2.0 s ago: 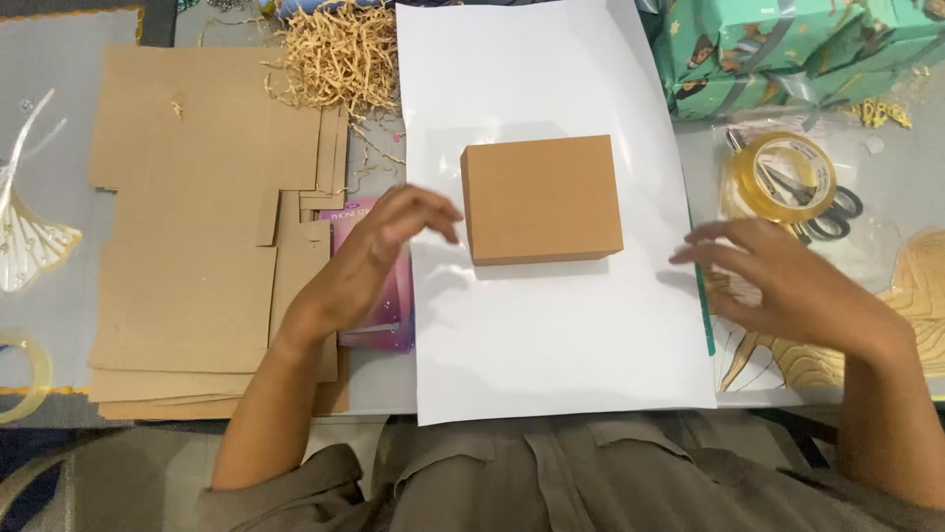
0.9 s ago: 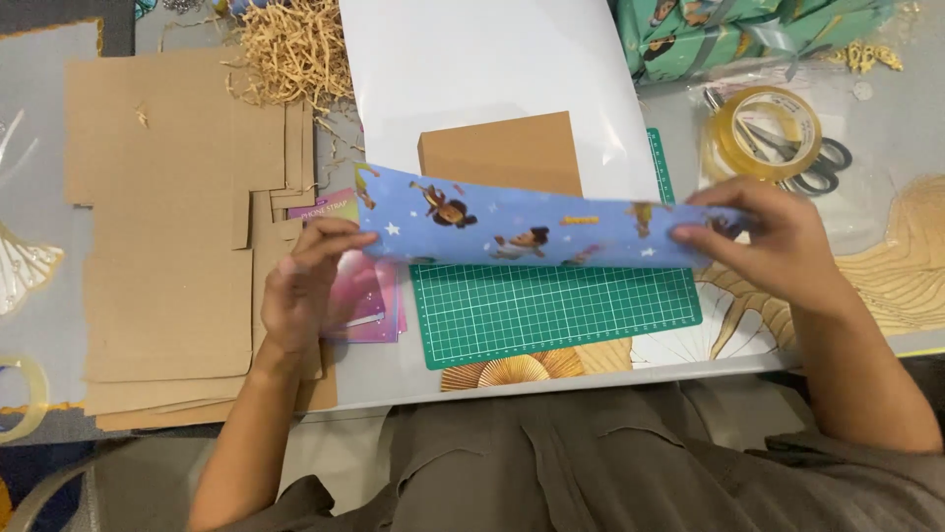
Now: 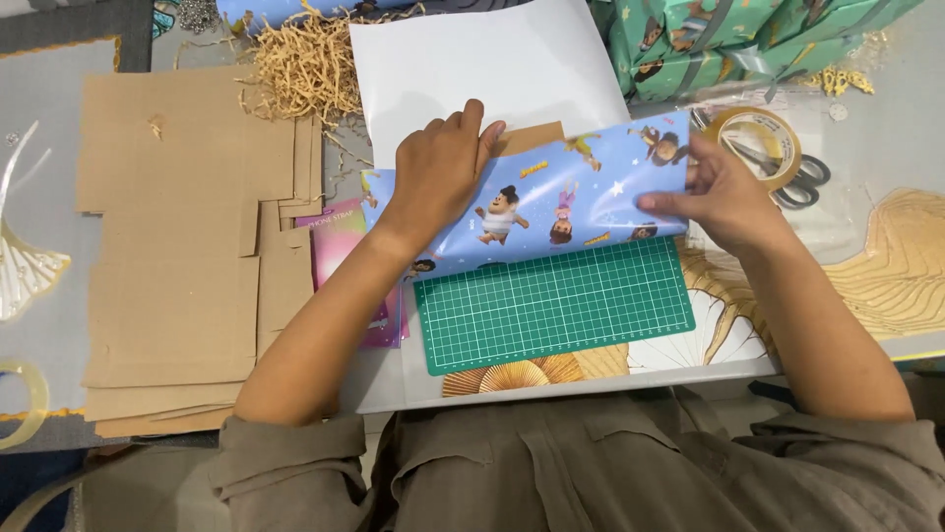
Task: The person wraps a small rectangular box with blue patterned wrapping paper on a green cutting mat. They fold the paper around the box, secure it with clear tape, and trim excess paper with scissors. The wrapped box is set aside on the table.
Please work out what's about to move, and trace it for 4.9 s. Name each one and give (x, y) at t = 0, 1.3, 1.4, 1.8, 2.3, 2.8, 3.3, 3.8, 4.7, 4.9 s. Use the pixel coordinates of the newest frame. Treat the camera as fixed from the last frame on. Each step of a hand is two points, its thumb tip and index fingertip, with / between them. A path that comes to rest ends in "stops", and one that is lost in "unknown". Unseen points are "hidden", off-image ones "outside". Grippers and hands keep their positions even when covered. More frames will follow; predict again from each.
small brown cardboard box: (520, 143) (481, 146) (484, 144) (510, 132) (497, 141) (486, 129) stops
blue patterned wrapping paper sheet: (520, 174) (506, 178) (507, 176) (511, 169) (514, 164) (512, 154) (516, 160) (507, 165) (507, 171) (510, 173)
left hand: (500, 128)/(473, 133) (461, 98)/(477, 115) (461, 106)/(476, 111) (486, 138)/(483, 112) (554, 231)/(528, 167) (525, 209)/(519, 178) (525, 208)/(518, 174) (545, 228)/(525, 186) stops
right hand: (642, 210)/(644, 155) (521, 176)/(518, 147) (520, 173)/(526, 151) (523, 171)/(524, 134) (531, 166)/(525, 139) (577, 160)/(580, 122) (546, 222)/(550, 216) (516, 161)/(526, 160) (504, 150)/(525, 155) (506, 151)/(544, 150)

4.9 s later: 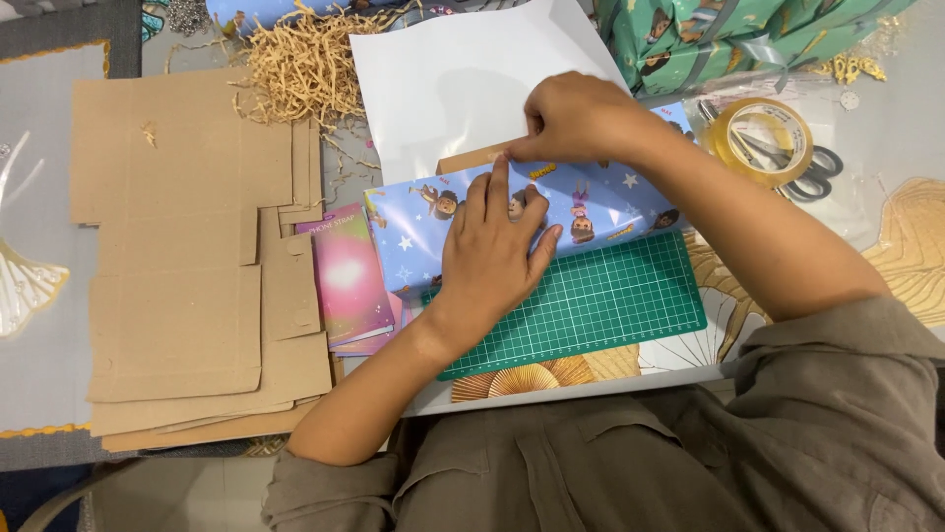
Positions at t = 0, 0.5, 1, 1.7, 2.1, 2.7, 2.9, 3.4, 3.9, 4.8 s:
small brown cardboard box: (475, 158) (475, 158) (532, 208) (539, 179) (539, 166) (516, 163) (518, 155) (536, 174) (526, 171) (539, 180)
blue patterned wrapping paper sheet: (517, 177) (526, 174) (517, 219) (512, 200) (524, 184) (559, 199) (558, 201) (524, 221) (519, 219) (527, 229)
left hand: (555, 224)/(531, 195) (554, 234)/(534, 192) (476, 355)/(465, 350) (479, 248)/(413, 234) (420, 201)/(364, 192) (522, 244)/(527, 233) (499, 237)/(505, 232) (457, 227)/(506, 177) (479, 201)/(495, 159) (496, 202)/(512, 168)
right hand: (510, 152)/(550, 150) (565, 115)/(565, 90) (556, 160)/(568, 169) (518, 89)/(525, 37) (588, 44)/(568, 37) (701, 144)/(684, 113) (703, 201)/(688, 154) (669, 325)/(777, 245) (616, 343)/(613, 326) (583, 373)/(578, 354)

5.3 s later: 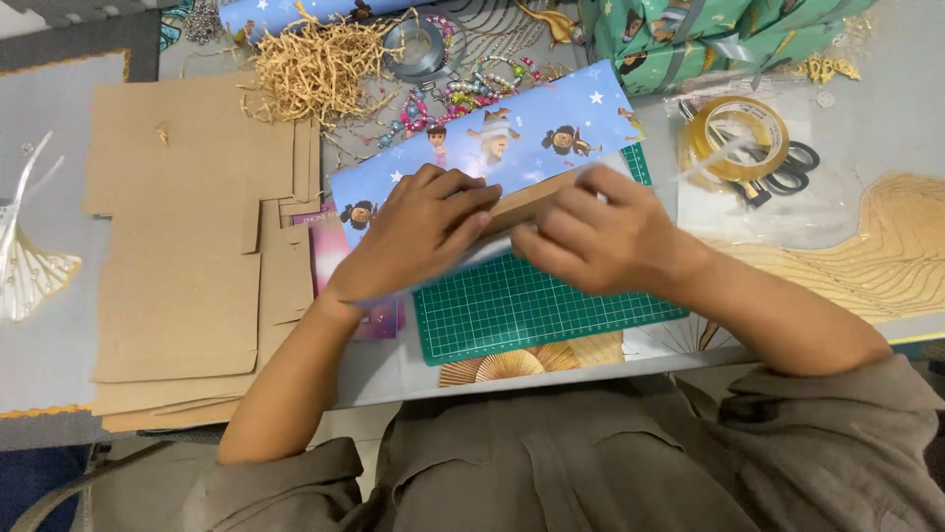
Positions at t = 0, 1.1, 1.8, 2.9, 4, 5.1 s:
blue patterned wrapping paper sheet: (495, 166) (485, 201) (492, 211) (502, 211) (491, 208) (498, 211)
left hand: (490, 217)/(498, 200) (387, 271)/(398, 272) (457, 196)/(443, 146) (427, 178)/(420, 165) (314, 229)/(303, 200) (345, 198)/(298, 151)
right hand: (516, 231)/(527, 234) (448, 148)/(484, 128) (457, 173)/(499, 143) (587, 123)/(599, 73) (513, 244)/(495, 160) (624, 163)/(624, 120)

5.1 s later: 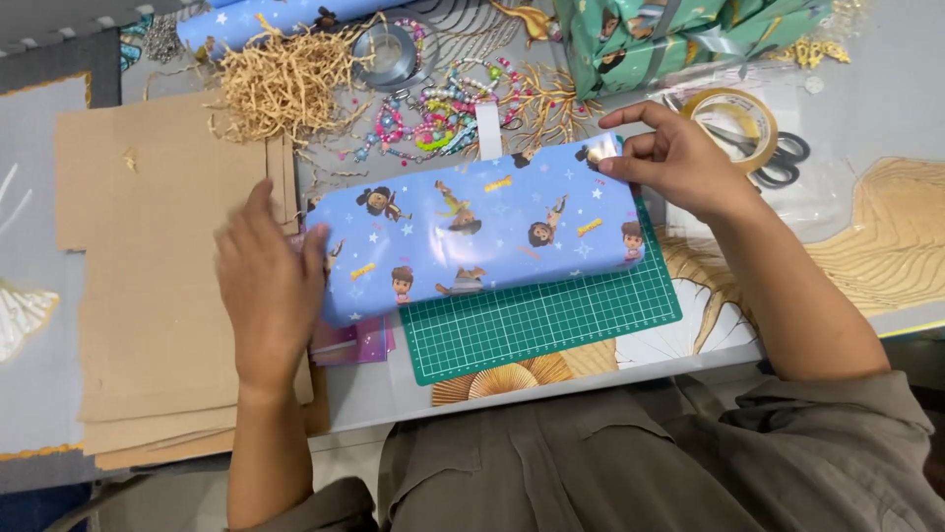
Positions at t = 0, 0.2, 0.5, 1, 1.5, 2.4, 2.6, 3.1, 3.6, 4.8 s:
left hand: (319, 226)/(264, 182) (456, 200)/(435, 155) (461, 188)/(446, 173) (467, 187)/(455, 175) (466, 184)/(460, 164) (414, 187)/(412, 175) (419, 209)/(392, 183) (310, 196)/(290, 172) (351, 241)/(314, 207) (361, 254)/(352, 222)
right hand: (606, 170)/(604, 125) (603, 162)/(600, 126) (607, 158)/(608, 121) (510, 298)/(485, 249) (517, 222)/(500, 175) (517, 232)/(497, 162) (519, 228)/(500, 141) (517, 233)/(542, 115) (569, 188)/(581, 130) (612, 183)/(608, 151)

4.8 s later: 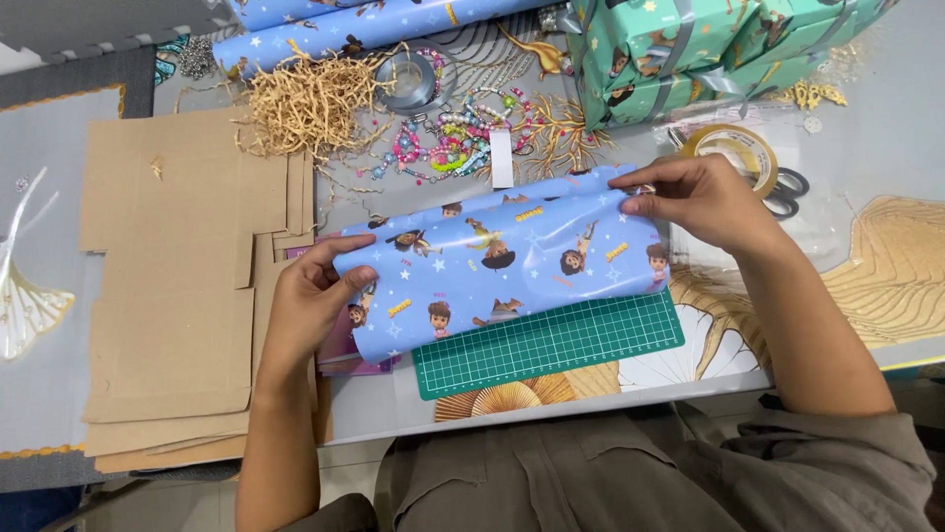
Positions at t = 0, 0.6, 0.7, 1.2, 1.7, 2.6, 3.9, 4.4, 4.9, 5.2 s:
left hand: (377, 266)/(370, 235) (364, 249)/(364, 263) (363, 243)/(358, 271) (400, 224)/(394, 200) (485, 226)/(463, 234) (451, 239)/(436, 176) (500, 222)/(482, 186) (476, 228)/(468, 175) (541, 302)/(488, 211) unknown
right hand: (622, 209)/(618, 179) (622, 196)/(619, 205) (620, 192)/(615, 196) (613, 194)/(613, 179) (613, 186)/(618, 163) (541, 209)/(546, 174) (514, 215)/(525, 203) (478, 309)/(490, 214) (605, 224)/(613, 167) (604, 199)/(617, 199)

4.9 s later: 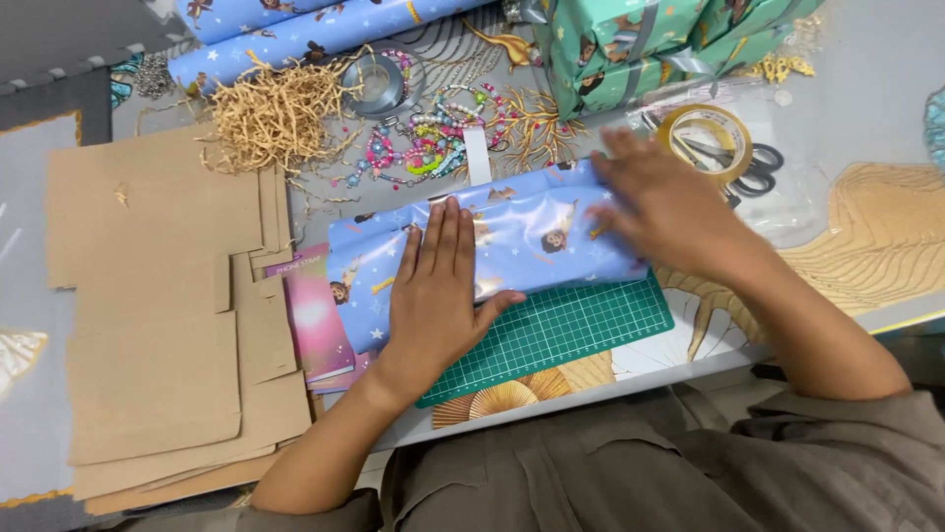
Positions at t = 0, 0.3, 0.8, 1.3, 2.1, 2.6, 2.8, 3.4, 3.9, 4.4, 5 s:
blue patterned wrapping paper sheet: (489, 248) (489, 250) (484, 248) (485, 246) (491, 240) (493, 244) (498, 240) (488, 233) (470, 206) (478, 202) (478, 206)
right hand: (586, 215)/(589, 156) (582, 190)/(595, 188) (610, 190)/(608, 157) (607, 164)/(601, 173) (497, 301)/(490, 216) (496, 322)/(495, 207) (493, 320)/(495, 204) (510, 324)/(500, 212) (531, 223)/(533, 182) (642, 102)/(643, 102) (698, 159)/(718, 151)

